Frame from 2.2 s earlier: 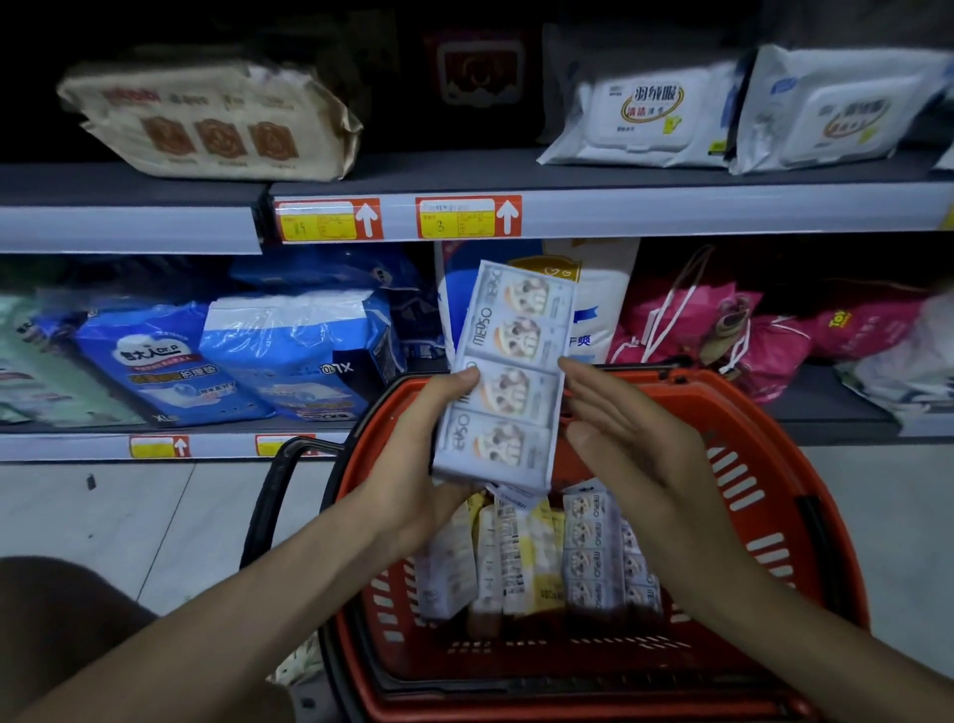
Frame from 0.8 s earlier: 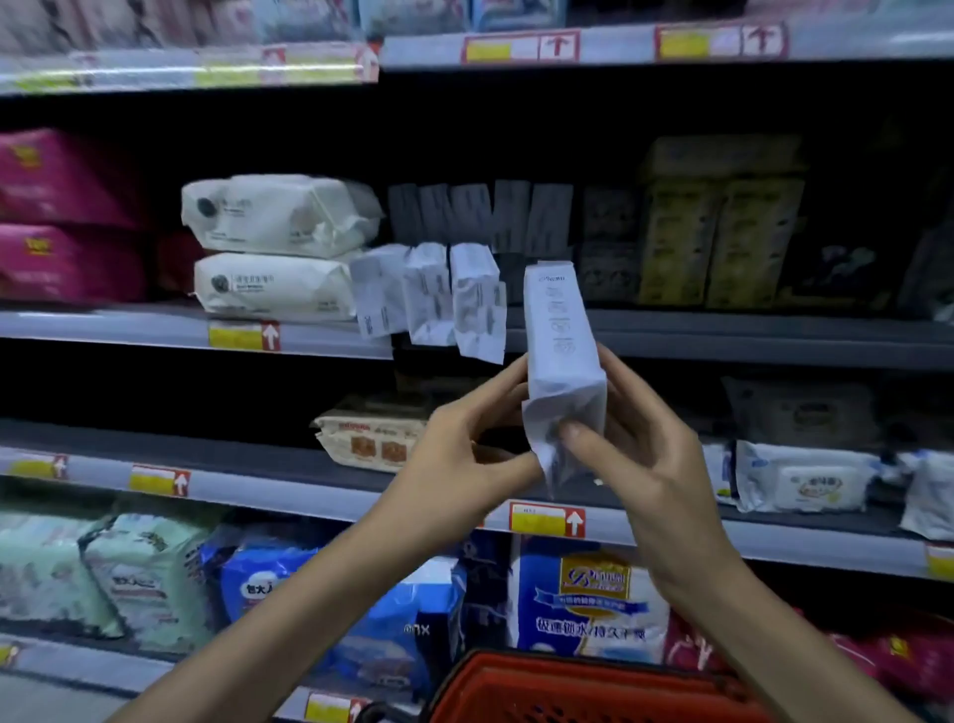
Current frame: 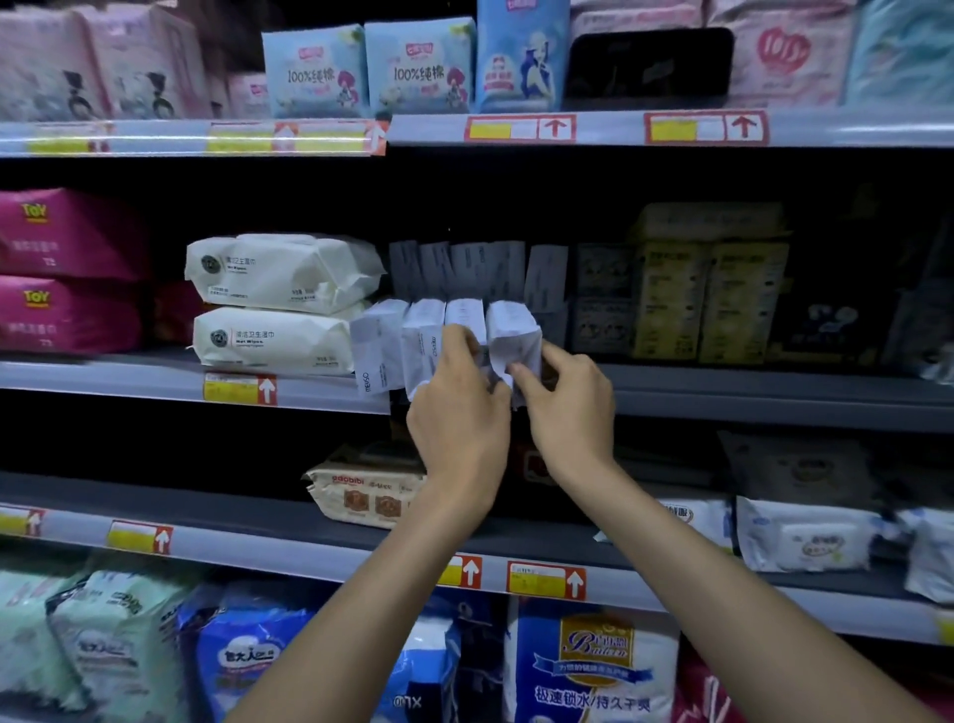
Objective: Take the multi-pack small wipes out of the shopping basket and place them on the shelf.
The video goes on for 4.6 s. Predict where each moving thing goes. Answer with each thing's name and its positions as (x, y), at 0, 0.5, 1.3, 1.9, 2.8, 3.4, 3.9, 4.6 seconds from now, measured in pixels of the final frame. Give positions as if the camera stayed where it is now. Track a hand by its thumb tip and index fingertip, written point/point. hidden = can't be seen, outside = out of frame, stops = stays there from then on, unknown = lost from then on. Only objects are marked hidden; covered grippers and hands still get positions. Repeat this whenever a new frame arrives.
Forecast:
left hand: (491, 378)/(476, 357) (530, 446)/(508, 370) outside/(590, 665) outside outside outside outside outside
right hand: (516, 364)/(516, 365) (543, 434)/(570, 364) outside/(684, 682) outside outside outside outside outside

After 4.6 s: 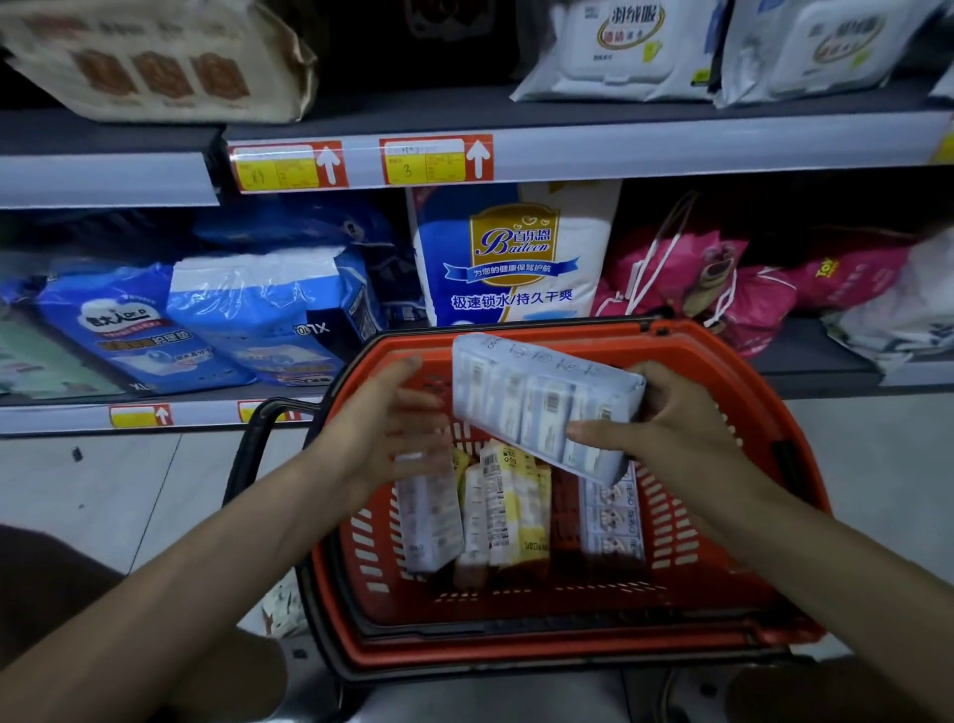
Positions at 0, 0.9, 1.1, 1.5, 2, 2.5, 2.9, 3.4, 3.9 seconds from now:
pale blue multi-pack of small wipes: (546, 407) (443, 405) (433, 393) (451, 379) (489, 346) (579, 279) (646, 100) hidden hidden
left hand: (423, 361)/(443, 412) (397, 333)/(477, 359) (381, 323)/(454, 343) (394, 304)/(465, 322) (439, 313)/(486, 307) (497, 291)/(492, 231) (598, 295)/(524, 80) unknown
right hand: (568, 430)/(595, 397) (537, 534)/(508, 485) (552, 499)/(524, 450) (535, 477)/(524, 406) (535, 450)/(534, 343) (609, 357)/(594, 276) (679, 254)/(683, 111) unknown

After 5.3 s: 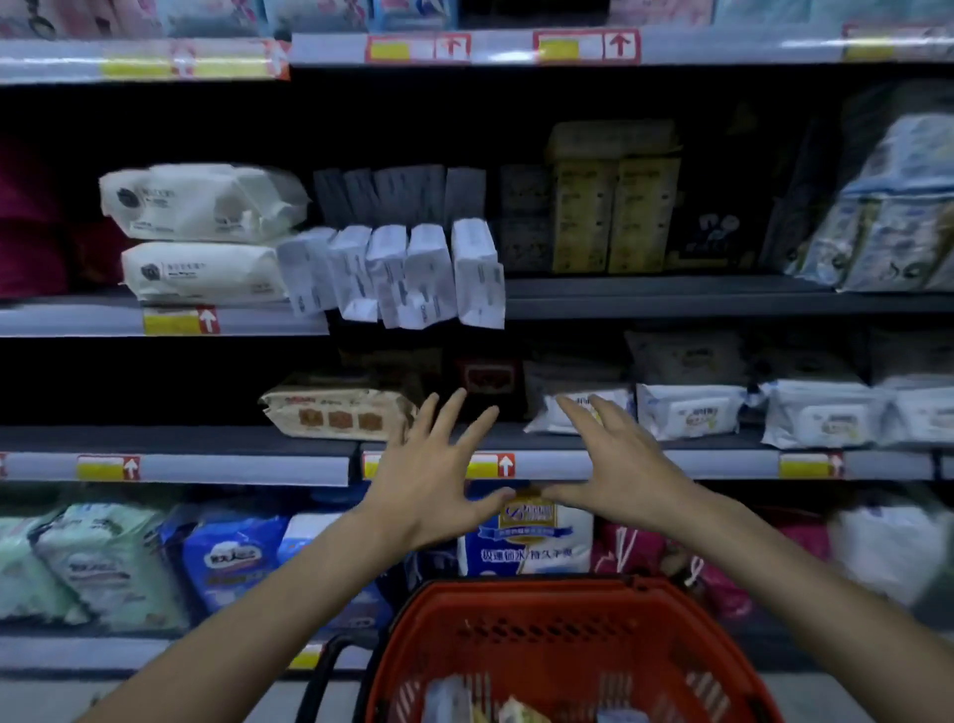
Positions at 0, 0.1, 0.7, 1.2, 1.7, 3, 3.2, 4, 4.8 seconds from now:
pale blue multi-pack of small wipes: (622, 716) (622, 716) (622, 716) (622, 716) (675, 711) (563, 615) (550, 600) (577, 621) (558, 599)
left hand: (515, 487)/(495, 400) (525, 529)/(506, 439) outside/(556, 674) outside outside (536, 651)/(520, 633) (530, 645)/(514, 625) (522, 680)/(568, 626) (573, 654)/(548, 588)
right hand: (536, 489)/(561, 388) (553, 534)/(574, 429) outside/(637, 714) outside outside (631, 720)/(627, 705) (569, 673)/(589, 677) (592, 626)/(580, 629) (576, 602)/(572, 576)

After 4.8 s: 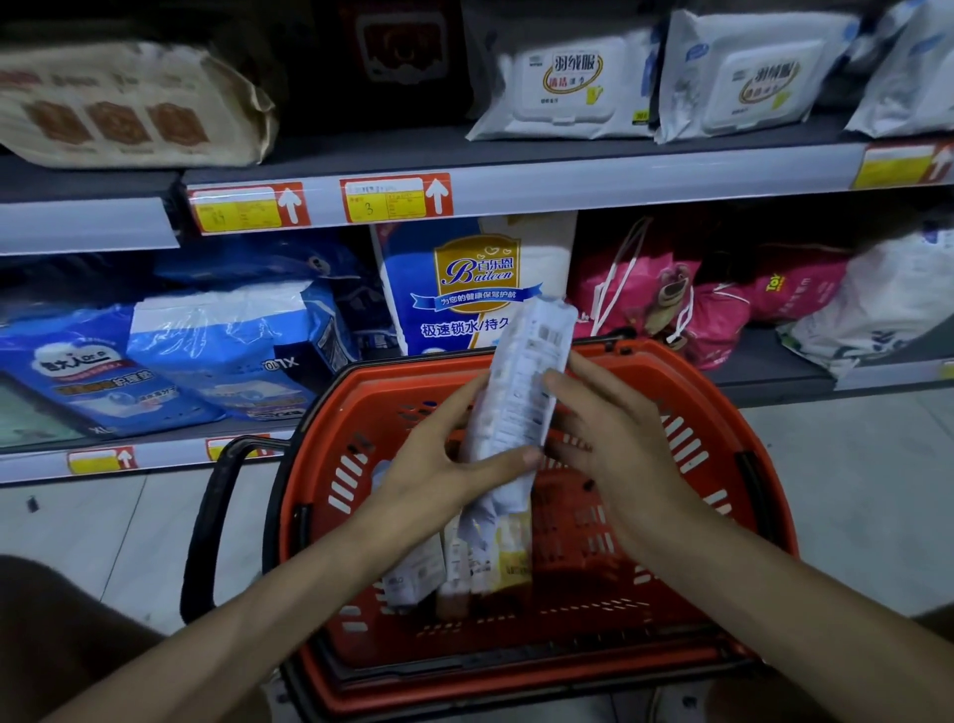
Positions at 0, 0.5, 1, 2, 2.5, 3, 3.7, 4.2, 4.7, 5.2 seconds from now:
pale blue multi-pack of small wipes: (516, 410) (448, 379) (444, 302) hidden hidden hidden outside stops
pale blue multi-pack of small wipes: (410, 559) (410, 559) (410, 559) (410, 559) (410, 559) (410, 559) (410, 559) (410, 559) (406, 537) (415, 539)
left hand: (538, 448)/(504, 365) (406, 390)/(462, 374) (430, 361)/(470, 318) unknown
right hand: (545, 382)/(540, 347) (549, 425)/(527, 366) (447, 483)/(465, 327) unknown

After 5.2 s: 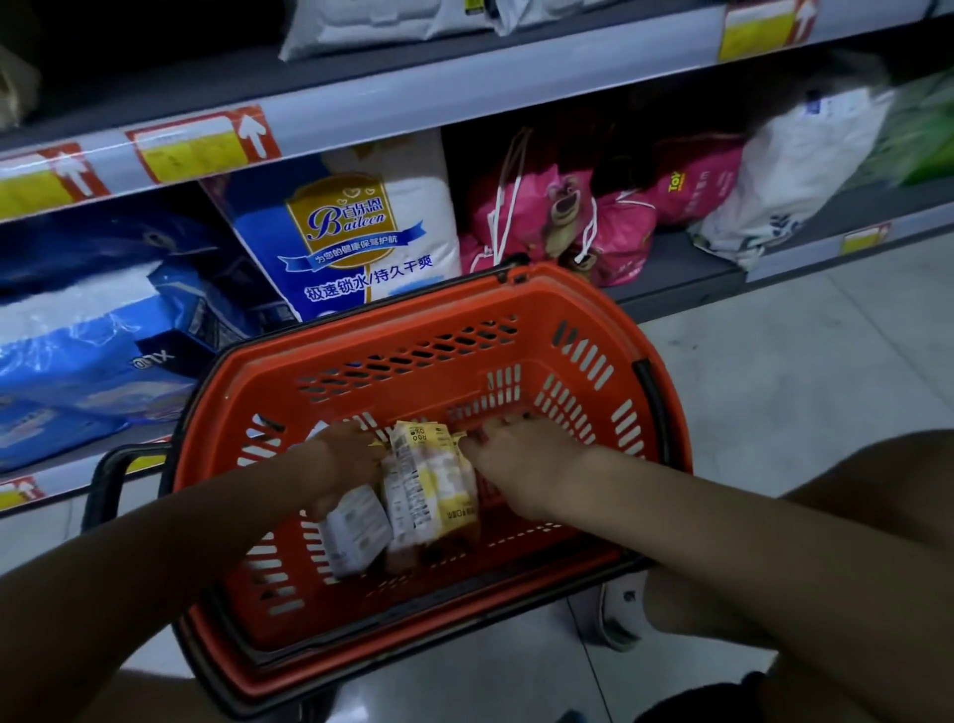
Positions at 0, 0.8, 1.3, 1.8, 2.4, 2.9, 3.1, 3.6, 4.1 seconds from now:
pale blue multi-pack of small wipes: (349, 507) (273, 423) (278, 387) (347, 365) (239, 321) hidden hidden hidden hidden
left hand: (318, 509)/(370, 474) (330, 395)/(356, 407) (311, 360)/(377, 371) (332, 371)/(361, 345) (305, 361)/(296, 280) outside unknown
right hand: (515, 476)/(473, 436) (494, 374)/(449, 308) (419, 357)/(417, 283) (407, 361)/(404, 334) (370, 330)/(365, 275) (30, 447)/outside unknown

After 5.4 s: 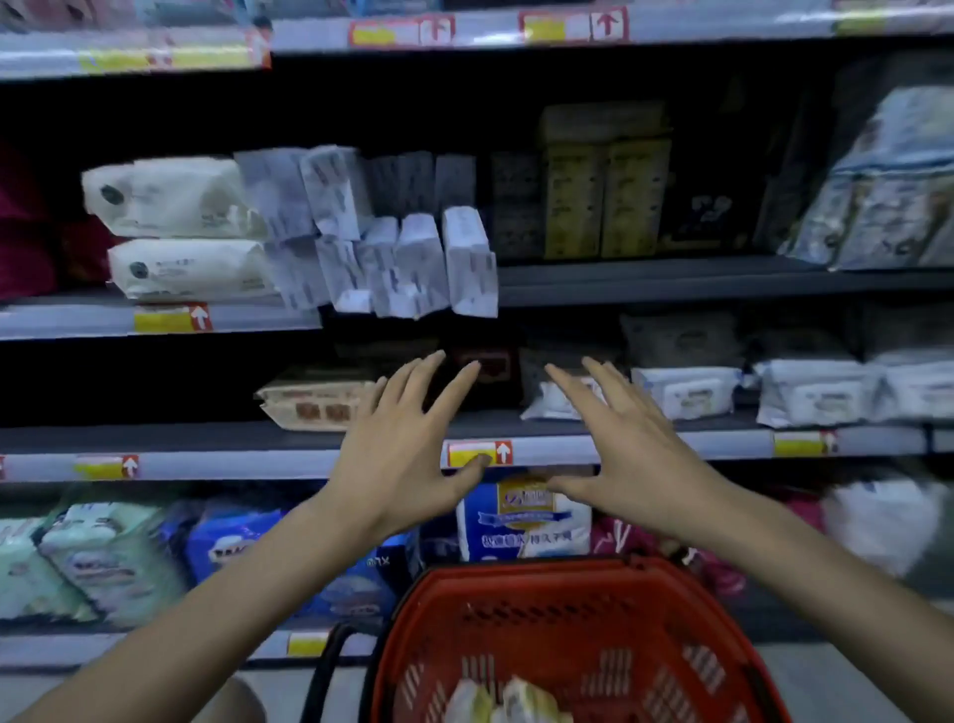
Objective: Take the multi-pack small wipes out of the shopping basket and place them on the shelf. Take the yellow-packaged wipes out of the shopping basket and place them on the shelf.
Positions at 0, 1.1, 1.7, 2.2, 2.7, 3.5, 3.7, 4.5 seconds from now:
yellow and white wipes pack: (528, 704) outside outside outside (634, 610) (648, 529) (677, 549) (659, 540)
red plastic shopping basket: (574, 663) outside outside outside stops
left hand: (486, 455)/(468, 365) outside/(526, 710) outside/(595, 694) outside/(599, 686) (626, 602)/(618, 576) (578, 514)/(582, 518) (576, 520)/(604, 548) (665, 573)/(633, 512)
right hand: (539, 479)/(550, 357) outside outside outside (640, 681)/(643, 595) (693, 552)/(692, 535) (717, 533)/(713, 517) (681, 564)/(666, 529)

